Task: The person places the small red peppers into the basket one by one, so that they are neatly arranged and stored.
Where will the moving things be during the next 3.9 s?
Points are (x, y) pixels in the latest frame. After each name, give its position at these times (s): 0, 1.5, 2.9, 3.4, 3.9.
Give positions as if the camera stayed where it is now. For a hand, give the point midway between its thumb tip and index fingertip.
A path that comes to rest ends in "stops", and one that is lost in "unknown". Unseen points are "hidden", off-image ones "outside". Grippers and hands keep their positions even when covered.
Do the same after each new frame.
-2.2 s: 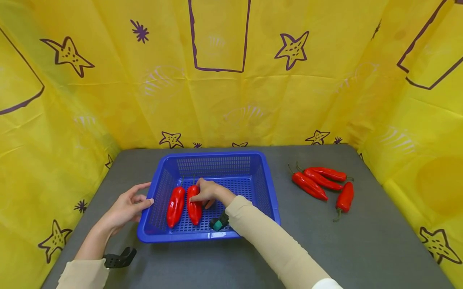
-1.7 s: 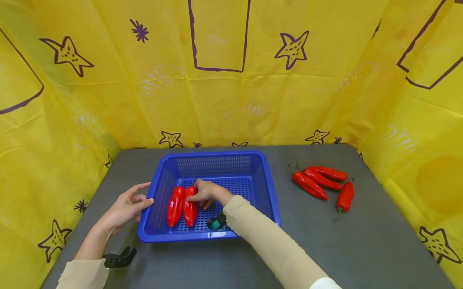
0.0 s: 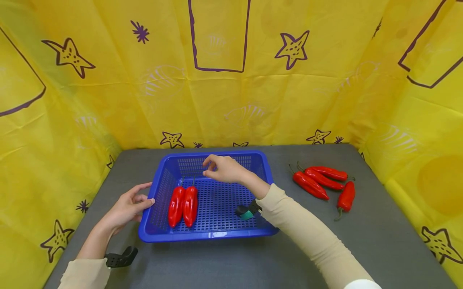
right hand: (200, 171) (262, 151) (307, 168) (307, 177) (308, 179)

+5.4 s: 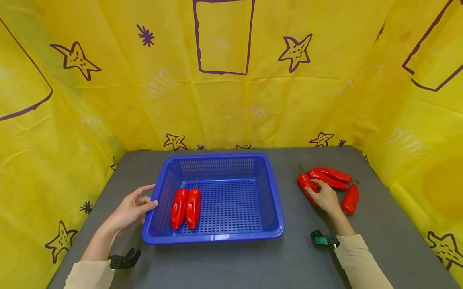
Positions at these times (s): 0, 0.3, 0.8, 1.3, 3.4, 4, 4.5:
red pepper: (309, 189) (309, 189) (309, 187) (308, 182) (265, 159) (250, 164) (239, 168)
right hand: (307, 184) (308, 183) (308, 180) (306, 174) (263, 148) (246, 152) (235, 157)

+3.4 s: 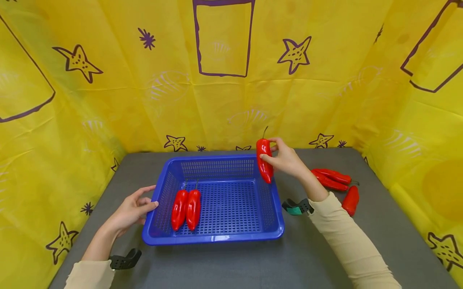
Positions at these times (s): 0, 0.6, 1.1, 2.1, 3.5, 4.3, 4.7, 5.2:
red pepper: (265, 161) (250, 165) (239, 169) (221, 180) (214, 197) (210, 204) (208, 208) (207, 208)
right hand: (262, 149) (246, 153) (235, 158) (216, 170) (210, 187) (206, 195) (204, 198) (203, 199)

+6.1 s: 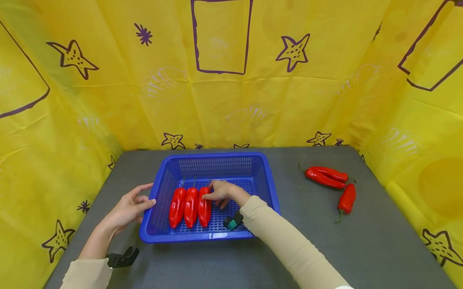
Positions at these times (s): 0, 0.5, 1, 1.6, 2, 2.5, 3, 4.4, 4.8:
right hand: (202, 196) (202, 197) (203, 195) (207, 183) (208, 178) (218, 170) (235, 167) (320, 170) (335, 179)

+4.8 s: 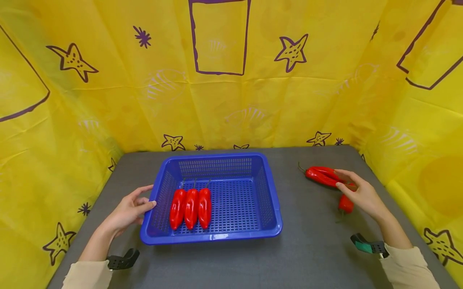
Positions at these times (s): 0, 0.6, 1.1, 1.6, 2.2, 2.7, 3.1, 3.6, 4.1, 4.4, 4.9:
red pepper: (347, 201) (347, 201) (347, 199) (347, 199) (348, 201) (345, 199) (347, 203) (346, 202) (341, 200) stops
right hand: (335, 179) (351, 192) (352, 198) (349, 199) (347, 197) (346, 195) (348, 200) (347, 203) (342, 201) (340, 200) (337, 200)

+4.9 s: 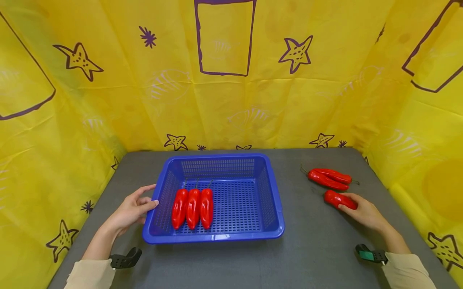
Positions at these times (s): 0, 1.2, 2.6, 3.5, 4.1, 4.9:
red pepper: (341, 201) (335, 190) (302, 169) (269, 164) (249, 173) (232, 184)
right hand: (339, 202) (332, 186) (300, 163) (263, 153) (242, 162) (225, 173)

